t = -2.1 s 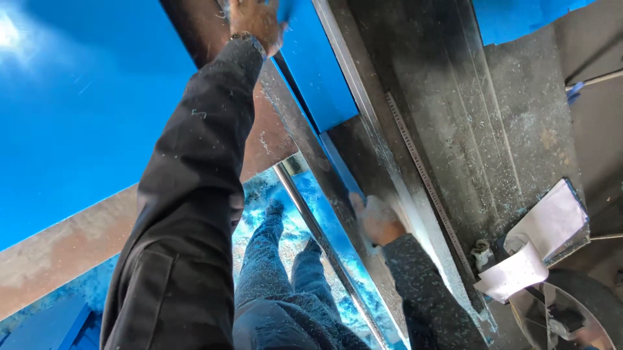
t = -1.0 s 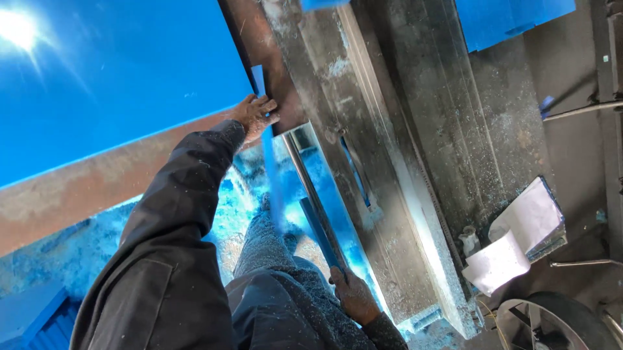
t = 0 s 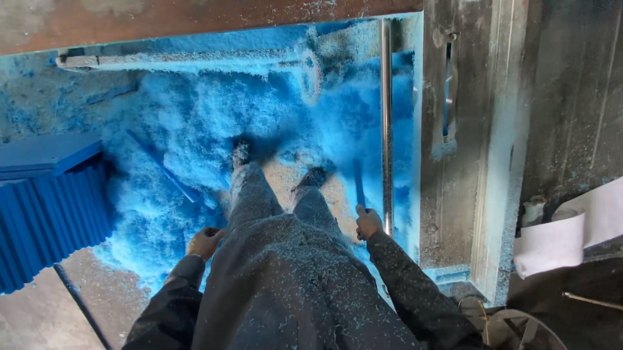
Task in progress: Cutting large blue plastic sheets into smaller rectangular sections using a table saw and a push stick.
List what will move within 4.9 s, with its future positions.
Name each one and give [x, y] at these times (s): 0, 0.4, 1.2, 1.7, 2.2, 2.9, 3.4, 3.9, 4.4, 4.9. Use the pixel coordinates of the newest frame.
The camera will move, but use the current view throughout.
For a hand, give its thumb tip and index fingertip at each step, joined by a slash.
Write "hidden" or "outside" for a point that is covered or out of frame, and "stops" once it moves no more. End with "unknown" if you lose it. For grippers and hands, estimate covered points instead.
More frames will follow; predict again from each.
large blue plastic sheet: outside outside outside outside outside outside outside outside outside [191, 35]
blue plastic push stick: [359, 190] [404, 220] [389, 214] [292, 179] [342, 160] [381, 139] [409, 159] [307, 199] [321, 220] [349, 193]
rusty metal sliding saw table: [156, 19] [156, 19] [156, 19] [156, 19] [156, 19] [156, 19] [156, 19] [239, 11] [200, 89] [204, 160]
left hand: [224, 231]/[220, 233] [207, 215]/[206, 214] [191, 221]/[191, 221] [203, 226]/[201, 226] [272, 179]/[269, 176] [183, 87]/[185, 86] unknown
right hand: [357, 205]/[358, 215] [379, 226]/[394, 222] [373, 215]/[373, 222] [295, 196]/[297, 199] [343, 162]/[340, 169] [373, 140]/[366, 149] [402, 152]/[397, 156] [311, 215]/[318, 217] [308, 248]/[317, 258] [344, 231]/[349, 235]

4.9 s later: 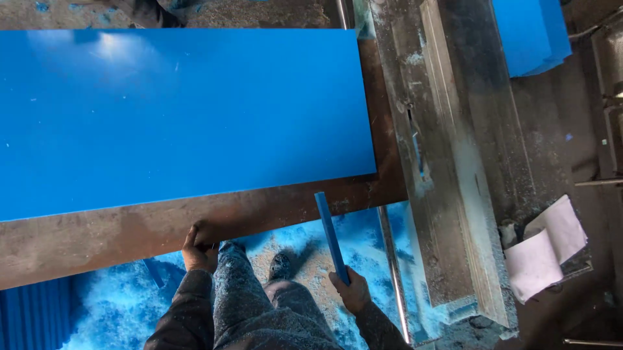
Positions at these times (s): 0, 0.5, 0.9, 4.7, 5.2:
large blue plastic sheet: [175, 117] [179, 174] [212, 225] [312, 251] [315, 247]
blue plastic push stick: [332, 238] [312, 230] [284, 245] [459, 308] [462, 306]
rusty metal sliding saw table: [185, 222] [196, 284] [202, 339] outside outside
left hand: [192, 229]/[200, 222] [220, 285]/[227, 287] [168, 329]/[164, 332] unknown
right hand: [332, 275]/[337, 281] [317, 265]/[325, 259] [299, 262]/[311, 249] [446, 335]/[457, 338] [448, 333]/[456, 332]

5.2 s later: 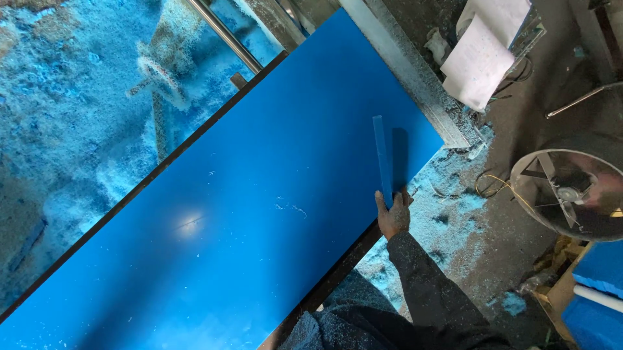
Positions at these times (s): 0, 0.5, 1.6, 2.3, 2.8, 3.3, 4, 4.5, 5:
large blue plastic sheet: [229, 204] [219, 208] [257, 223] [254, 210] [260, 201] [257, 200] [247, 205] [245, 202] [239, 201]
blue plastic push stick: [383, 162] [362, 161] [448, 173] [445, 187] [443, 180] [442, 178] [442, 177] [441, 175] [437, 171]
rusty metal sliding saw table: [316, 292] [304, 297] [308, 320] [294, 328] [295, 327] [293, 325] [293, 320] [290, 317] [288, 316]
right hand: [379, 195]/[394, 188] [363, 191]/[382, 182] [471, 192]/[465, 203] [476, 203]/[474, 220] [470, 196]/[473, 215] [470, 195]/[471, 214] [468, 194]/[472, 213] [467, 192]/[470, 212] [463, 191]/[467, 209]

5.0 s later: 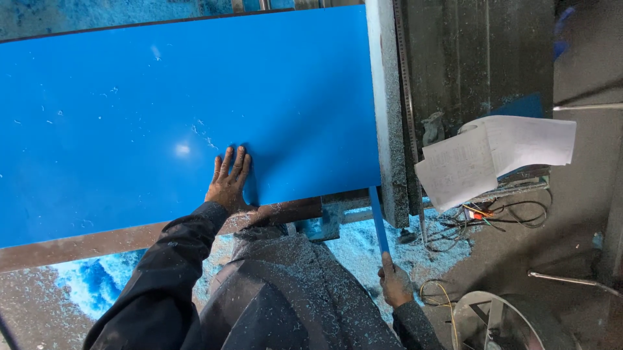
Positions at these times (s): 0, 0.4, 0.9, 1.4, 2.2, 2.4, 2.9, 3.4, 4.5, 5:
large blue plastic sheet: [180, 119] [178, 113] [177, 112] [171, 106] [167, 79] [168, 69] [179, 56] [180, 46] [188, 11] outside
blue plastic push stick: [380, 226] [379, 222] [379, 217] [377, 211] [372, 188] [371, 180] [369, 161] [368, 151] [369, 119] [365, 94]
rusty metal sliding saw table: [146, 237] [145, 232] [144, 228] [139, 223] [128, 203] [129, 191] [131, 171] [130, 157] [127, 118] [124, 93]
left hand: [259, 210]/[248, 156] [258, 207]/[248, 153] [259, 201]/[246, 147] [255, 197]/[245, 142] [244, 179]/[236, 119] [243, 172]/[233, 109] [240, 154]/[230, 90] [238, 143]/[229, 78] [235, 110]/[227, 41] [232, 88]/[224, 17]
right hand: [386, 257]/[381, 277] [385, 254]/[380, 274] [385, 247]/[380, 268] [383, 241]/[381, 263] [378, 220]/[375, 242] [376, 210]/[373, 234] [372, 191]/[372, 216] [372, 180]/[374, 206] [372, 148]/[372, 173] [369, 122]/[367, 149]

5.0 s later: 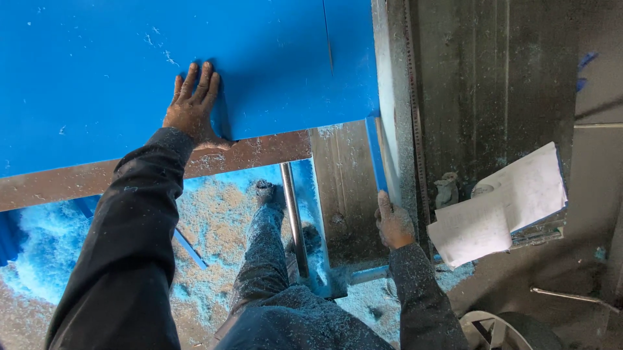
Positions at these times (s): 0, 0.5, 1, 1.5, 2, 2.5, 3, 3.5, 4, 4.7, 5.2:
large blue plastic sheet: [175, 56] [174, 46] [165, 40] [163, 17] outside outside outside outside [83, 29] [118, 41] [121, 107]
blue plastic push stick: [377, 159] [374, 137] [374, 119] [370, 68] outside outside [223, 95] [106, 90] outside [100, 55] [188, 124]
rectangular blue plastic section: hidden hidden [352, 44] [354, 22] outside outside stops
rusty metal sliding saw table: [105, 178] [100, 167] [96, 154] [89, 129] [82, 102] [159, 92] [25, 66] outside [49, 107] [104, 141] [117, 209]
left hand: [229, 151]/[216, 76] [228, 142]/[214, 64] [227, 130]/[215, 52] [228, 110]/[211, 29] [225, 100]/[213, 21] [198, 89]/[189, 15] [209, 68]/[194, 2] [185, 47]/[182, 29] outside outside [135, 29]/outside
right hand: [382, 195]/[377, 219] [382, 182]/[380, 207] [384, 172]/[382, 200] [384, 144]/[381, 172] [382, 48]/[382, 84] [436, 128]/[413, 158] [291, 204]/[276, 220] [217, 201]/[220, 221] [137, 121]/[154, 134] [196, 183]/[207, 198] [246, 189]/[275, 178]

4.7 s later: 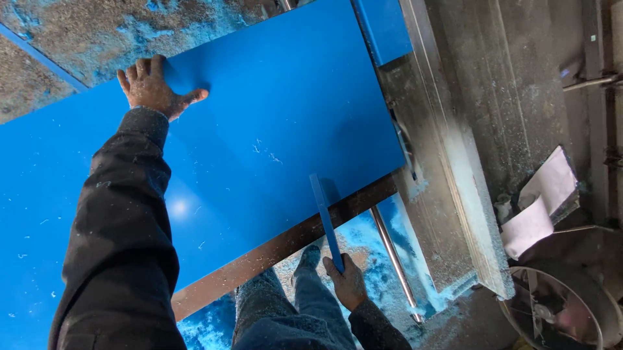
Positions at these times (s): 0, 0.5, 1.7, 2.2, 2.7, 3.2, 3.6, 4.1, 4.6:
large blue plastic sheet: [209, 165] [235, 221] [281, 321] [281, 311] [278, 310] [290, 302] [293, 308] [268, 273] [297, 298]
blue plastic push stick: [327, 224] [364, 237] outside outside stops
rusty metal sliding saw table: [258, 261] [316, 315] outside outside stops
left hand: [205, 96]/[156, 54] [226, 152]/[180, 119] [272, 347]/[251, 343] unknown
right hand: [327, 263]/[333, 270] [347, 248]/[361, 229] [413, 323]/[419, 302] [446, 298]/[466, 284] [454, 301]/[464, 289] [475, 286]/[452, 275] [486, 286]/[461, 278] [475, 284]/[458, 273] [469, 272]/[450, 279]

